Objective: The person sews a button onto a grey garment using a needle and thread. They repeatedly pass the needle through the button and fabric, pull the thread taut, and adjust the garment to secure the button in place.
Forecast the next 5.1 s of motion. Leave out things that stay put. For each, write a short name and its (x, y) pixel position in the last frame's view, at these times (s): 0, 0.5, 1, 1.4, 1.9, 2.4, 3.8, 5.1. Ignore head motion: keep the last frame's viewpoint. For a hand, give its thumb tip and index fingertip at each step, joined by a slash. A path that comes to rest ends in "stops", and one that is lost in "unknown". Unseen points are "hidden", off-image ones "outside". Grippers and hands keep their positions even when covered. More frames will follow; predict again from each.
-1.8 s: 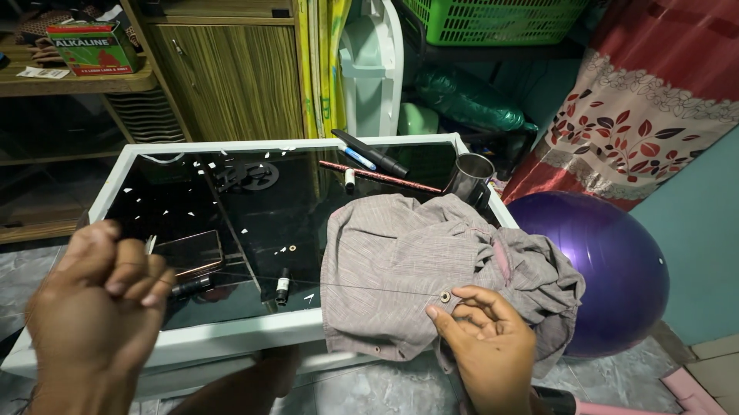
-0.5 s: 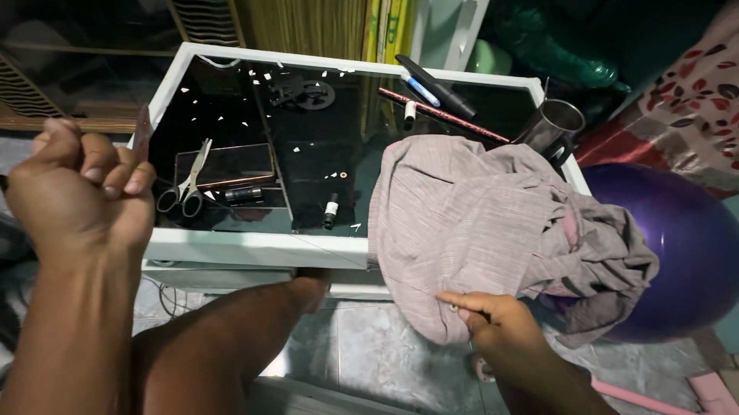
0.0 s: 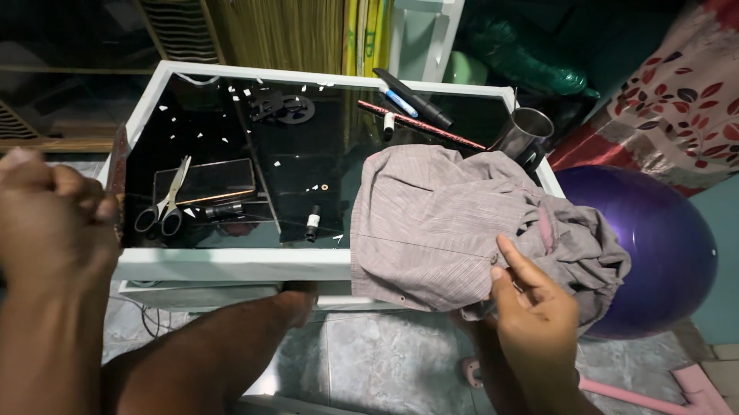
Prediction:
grey shirt: (479, 231) (485, 227) (493, 219) (499, 221) (500, 219) (498, 219) (502, 223) (495, 229)
small cream button: (494, 261) (484, 268) (477, 278) (470, 284) (472, 284) (470, 282) hidden hidden
sewing needle with dark thread: hidden (297, 204) (466, 277) (471, 272) (477, 275) (477, 278) hidden (387, 265)
left hand: (36, 147)/(50, 171) (291, 190)/(287, 187) (447, 279)/(458, 268) (454, 268)/(462, 265) (454, 273)/(469, 269) (452, 279)/(472, 268) (419, 269)/(417, 236) (378, 255)/(382, 260)
right hand: (494, 276)/(500, 242) (474, 292)/(486, 247) (463, 304)/(480, 253) (457, 306)/(476, 254) (459, 305)/(484, 254) (457, 306)/(480, 254) (458, 308)/(458, 300) (445, 288)/(436, 285)

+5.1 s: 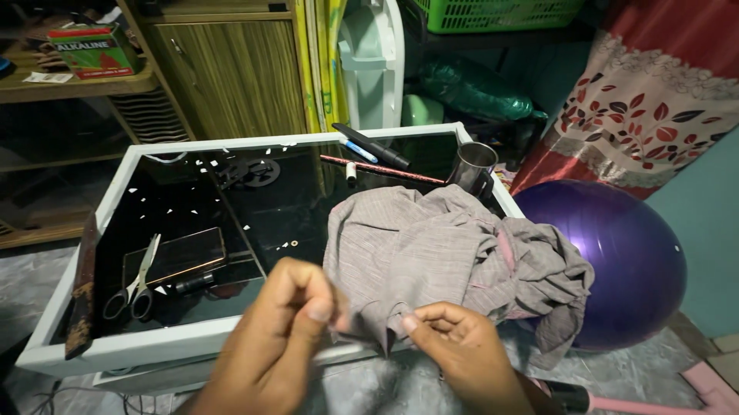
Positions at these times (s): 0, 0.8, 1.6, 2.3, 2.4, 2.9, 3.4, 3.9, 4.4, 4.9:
grey shirt: (450, 263) (442, 269) (426, 255) (430, 272) (429, 274) (434, 284) (436, 280) (434, 266) (459, 257) (468, 261)
small cream button: hidden hidden hidden hidden hidden hidden hidden (421, 342) (417, 358) (426, 356)
sewing needle with dark thread: (335, 317) (160, 243) hidden hidden hidden hidden hidden hidden (407, 328) (410, 333)
left hand: (326, 308)/(330, 313) (148, 243)/(142, 245) (43, 257)/(31, 259) (83, 254)/(66, 255) (81, 257)/(60, 257) (78, 264)/(50, 261) (209, 273)/(214, 256) (390, 322)/(397, 326) stops
right hand: (411, 328)/(404, 325) (415, 346)/(418, 330) (448, 321)/(440, 307) (426, 353)/(429, 344) (429, 358)/(430, 350) (410, 370)/(408, 372) (419, 356)/(417, 349) (431, 363)/(432, 347) (434, 388)/(438, 364) (439, 374)/(450, 356)

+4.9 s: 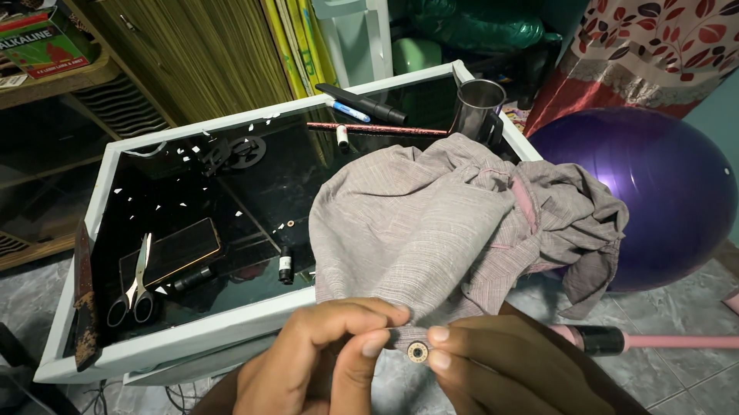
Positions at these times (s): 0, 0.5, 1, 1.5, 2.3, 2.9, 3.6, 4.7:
small cream button: (418, 352) hidden hidden hidden hidden hidden hidden (441, 312)
sewing needle with dark thread: (395, 327) (324, 256) hidden hidden (406, 301) (419, 308) (423, 309) (425, 324)
left hand: (373, 317)/(376, 318) (315, 252)/(318, 253) (7, 264)/(13, 268) (4, 278)/(1, 283) (403, 314)/(405, 315) (414, 321)/(419, 322) (415, 325)/(422, 326) (412, 330)/(410, 325)
right hand: (438, 370)/(446, 353) (429, 312)/(420, 294) (424, 304)/(426, 305) (462, 275)/(457, 283) (460, 285)/(451, 273) (456, 295)/(446, 283) (453, 306)/(452, 286) (448, 329)/(452, 318)

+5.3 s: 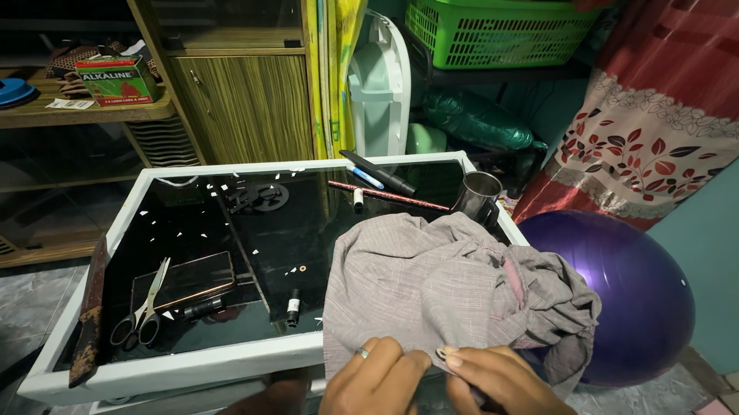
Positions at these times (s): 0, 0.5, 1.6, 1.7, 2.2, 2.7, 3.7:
grey shirt: (460, 294) (461, 294) (455, 295) (456, 294) (452, 300) (455, 299) (437, 305)
small cream button: (441, 354) (443, 361) (429, 351) (422, 361) (407, 367) (427, 352) (419, 373)
sewing needle with dark thread: (437, 371) (436, 373) (415, 346) (423, 354) (414, 346) (342, 341) hidden
left hand: (417, 377)/(419, 361) (433, 374)/(429, 375) (411, 352)/(412, 345) (414, 354)/(415, 356) (409, 320)/(412, 328) (334, 334)/(332, 347) (66, 274)/(59, 287)
right hand: (466, 397)/(458, 357) (449, 389)/(454, 368) (445, 364)/(442, 355) (436, 368)/(433, 360) (423, 377)/(419, 367) (440, 363)/(440, 357) (435, 379)/(435, 375)

